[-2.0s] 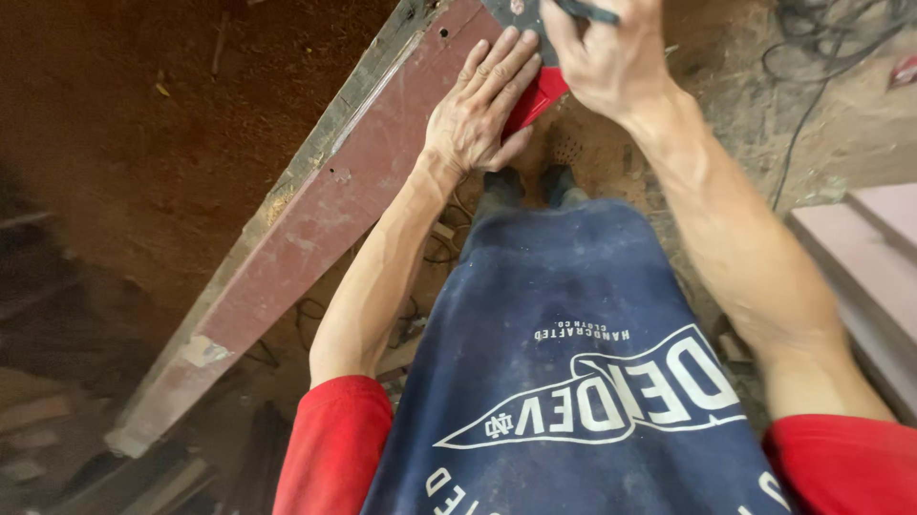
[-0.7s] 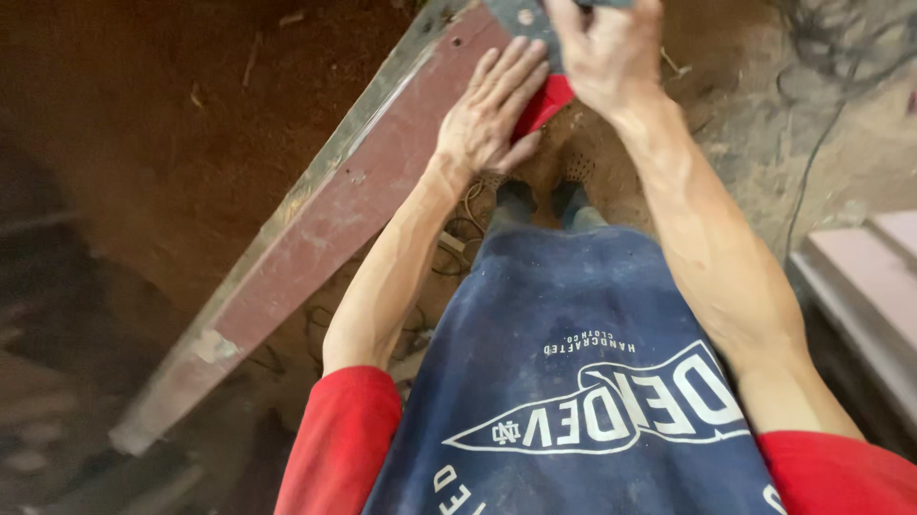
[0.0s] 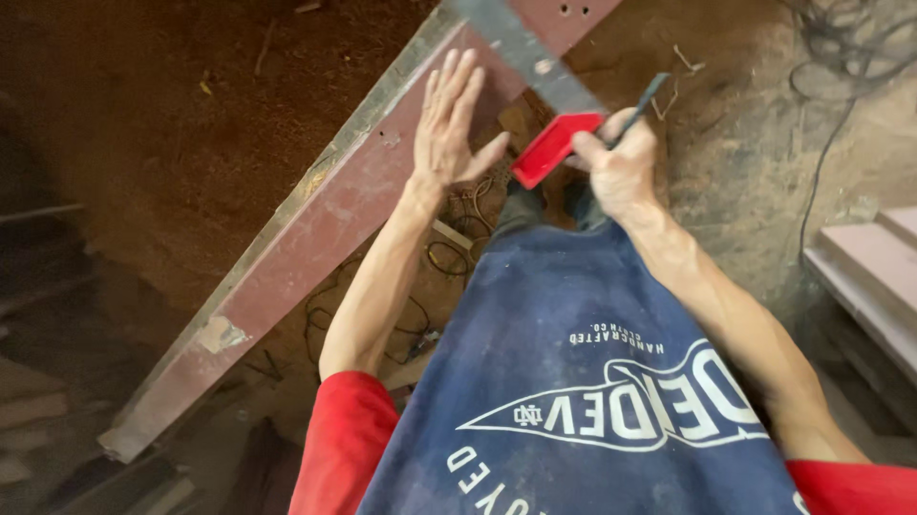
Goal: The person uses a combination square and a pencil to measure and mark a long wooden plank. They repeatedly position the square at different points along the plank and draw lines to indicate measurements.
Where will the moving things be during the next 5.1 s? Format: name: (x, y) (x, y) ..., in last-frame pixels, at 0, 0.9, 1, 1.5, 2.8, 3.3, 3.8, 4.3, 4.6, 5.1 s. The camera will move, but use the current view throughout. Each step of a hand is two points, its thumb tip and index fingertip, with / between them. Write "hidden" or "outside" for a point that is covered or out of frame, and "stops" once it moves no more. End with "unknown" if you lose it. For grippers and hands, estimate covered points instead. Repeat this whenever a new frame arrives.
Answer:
steel square with red handle: (545, 74) (513, 65) (512, 61) (517, 63) (504, 40) (508, 37) (509, 42) (512, 25) (509, 26) (509, 32)
dark pencil: (639, 109) (590, 104) (591, 102) (592, 99) outside (548, 7) (633, 99) (642, 55) (610, 50) (597, 38)
left hand: (509, 132)/(481, 65) (512, 148)/(520, 84) (513, 148)/(521, 84) (514, 154)/(523, 86) (524, 163)/(532, 86) (523, 158)/(532, 85) (528, 157)/(533, 87) (535, 150)/(540, 77) (532, 153)/(537, 81) (525, 153)/(532, 81)
right hand: (579, 133)/(607, 133) (533, 118)/(561, 130) (533, 117)/(561, 128) (541, 117)/(566, 126) (514, 1)/outside (528, 5)/outside (604, 91)/(605, 88) (624, 43)/(626, 39) (606, 35)/(600, 37) (580, 24)/(578, 24)

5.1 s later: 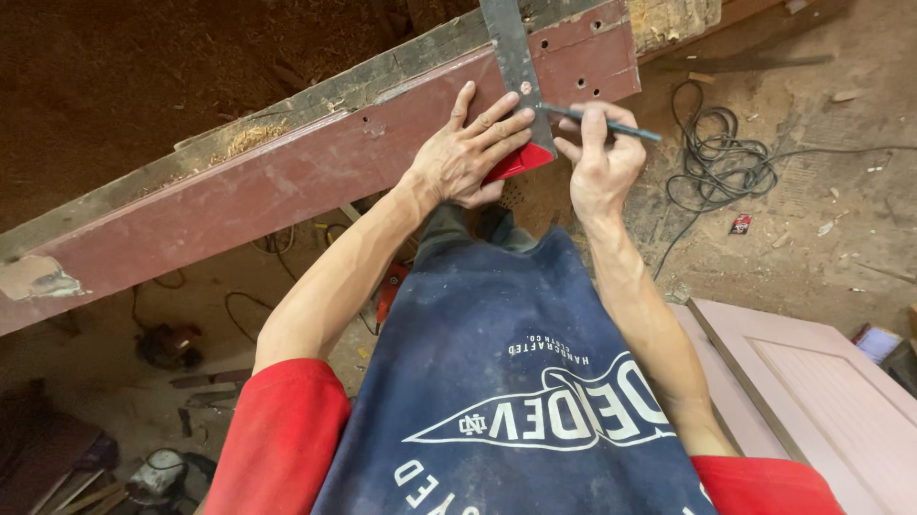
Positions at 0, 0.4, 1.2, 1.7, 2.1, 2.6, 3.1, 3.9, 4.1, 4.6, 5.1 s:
steel square with red handle: (521, 77) (520, 77) (440, 111) (463, 139) (488, 126) (490, 117) (503, 166) (498, 121) (494, 120) stops
dark pencil: (602, 123) (575, 87) (641, 154) (651, 110) (677, 74) (671, 65) (683, 82) (712, 55) (726, 86) (730, 75) (664, 86)
left hand: (499, 190)/(527, 129) (498, 191)/(527, 129) (346, 173)/(360, 177) (388, 174)/(399, 183) (422, 160)/(424, 172) (423, 151)/(423, 161) (434, 196)/(434, 184) (426, 141)/(372, 121) (421, 140)/(373, 123) stops
right hand: (595, 107)/(589, 104) (560, 80)/(557, 74) (627, 147)/(612, 139) (608, 100)/(616, 97) (631, 77)/(639, 68) (630, 73)/(637, 62) (643, 73)/(640, 72) (666, 58)/(667, 58) (726, 59)/(693, 59) (699, 59)/(697, 57) (607, 83)/(609, 72)

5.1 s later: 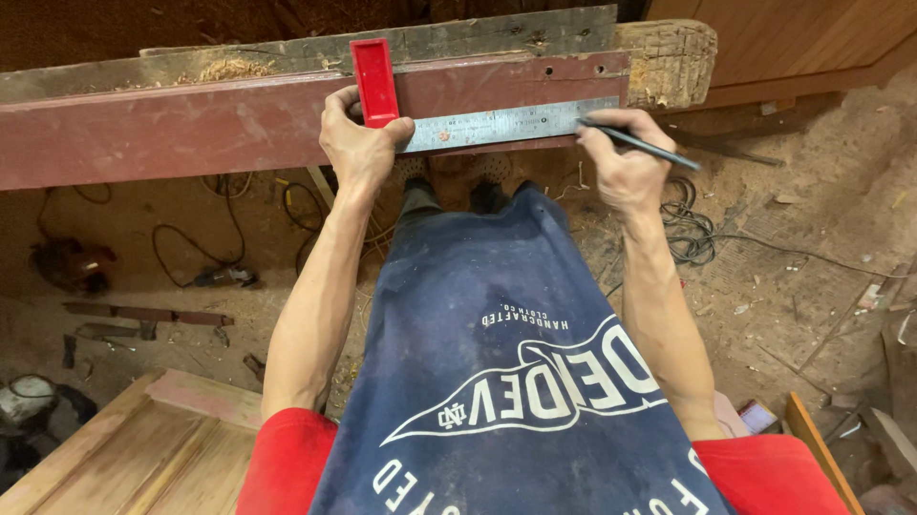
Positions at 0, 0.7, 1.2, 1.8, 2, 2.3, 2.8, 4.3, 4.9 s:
steel square with red handle: (477, 127) (473, 128) (472, 128) (469, 126) (469, 128) (470, 129) (471, 129) (471, 160) (463, 236)
dark pencil: (639, 143) (588, 110) (589, 109) (587, 106) (586, 111) (588, 107) (584, 110) (681, 147) (617, 194)
left hand: (405, 120)/(359, 91) (406, 123)/(358, 94) (407, 123)/(359, 94) (405, 121)/(357, 92) (404, 122)/(358, 93) (405, 122)/(357, 93) (406, 124)/(359, 93) (393, 160)/(359, 123) (409, 220)/(387, 204)
right hand: (592, 125)/(596, 115) (537, 108)/(542, 100) (539, 109)/(543, 104) (538, 105)/(542, 103) (538, 107)/(542, 103) (539, 107)/(543, 105) (538, 108)/(541, 107) (628, 148)/(631, 166) (576, 212)/(587, 227)

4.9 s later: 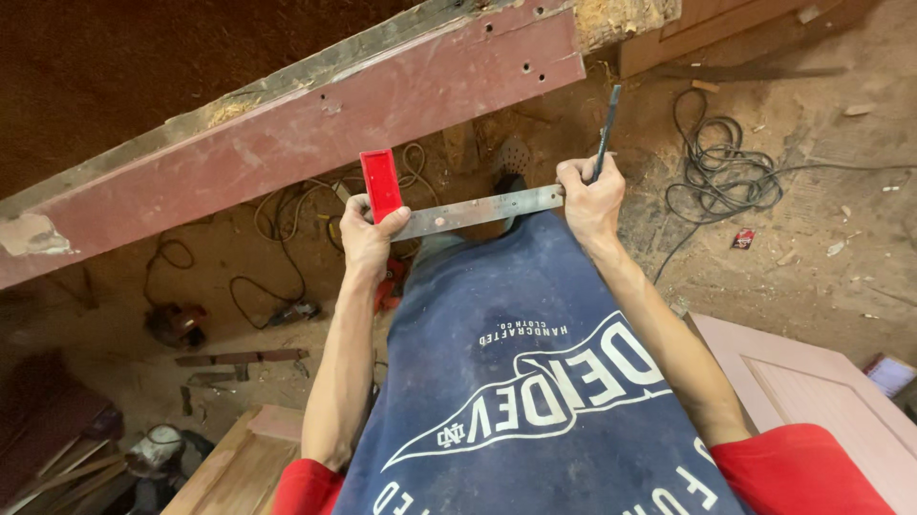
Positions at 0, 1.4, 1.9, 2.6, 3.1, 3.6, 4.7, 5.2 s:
steel square with red handle: (458, 215) (463, 157) (464, 135) (467, 138) (462, 164) (408, 249) (231, 364) (122, 339)
dark pencil: (605, 134) (639, 107) (635, 75) (642, 64) (652, 67) (443, 97) (153, 272) outside
left hand: (405, 211)/(383, 201) (404, 173)/(360, 168) (396, 153)/(351, 149) (399, 156)/(354, 157) (401, 181)/(358, 179) (386, 288)/(373, 295) (247, 404)/(255, 394) (147, 394)/(153, 386)
right hand: (566, 164)/(582, 177) (591, 101)/(616, 108) (584, 89)/(615, 99) (584, 89)/(617, 94) (585, 107)/(620, 103) (431, 154)/(453, 142) (172, 303)/(184, 301) (11, 317)/(21, 309)

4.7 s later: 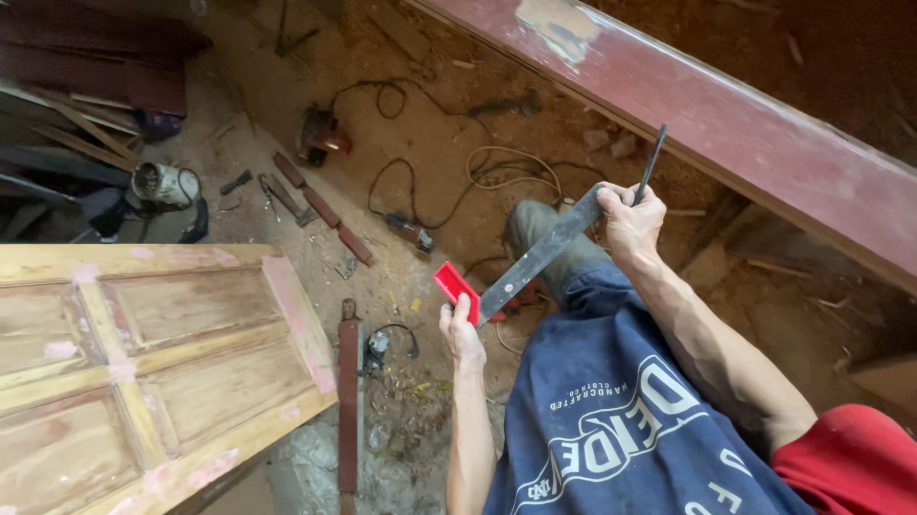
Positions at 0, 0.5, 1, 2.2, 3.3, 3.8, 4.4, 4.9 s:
steel square with red handle: (527, 266) (423, 137) outside outside outside outside outside outside
dark pencil: (649, 164) (477, 9) outside outside outside outside outside outside
left hand: (459, 296)/(464, 294) (381, 190)/(385, 189) (333, 31)/(342, 35) outside outside outside outside outside
right hand: (602, 191)/(621, 203) (451, 45)/(471, 51) outside outside outside outside outside outside

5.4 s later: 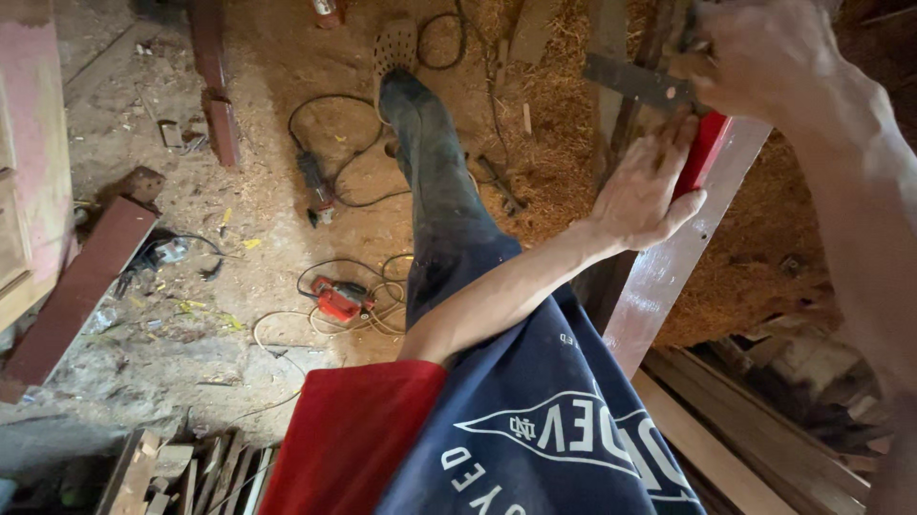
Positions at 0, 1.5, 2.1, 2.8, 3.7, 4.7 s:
right hand: (684, 74)/(727, 51) (720, 131)/(741, 118) (722, 128)/(739, 122) (723, 126)/(737, 130) (746, 33)/(756, 21) (697, 65)/(710, 37)

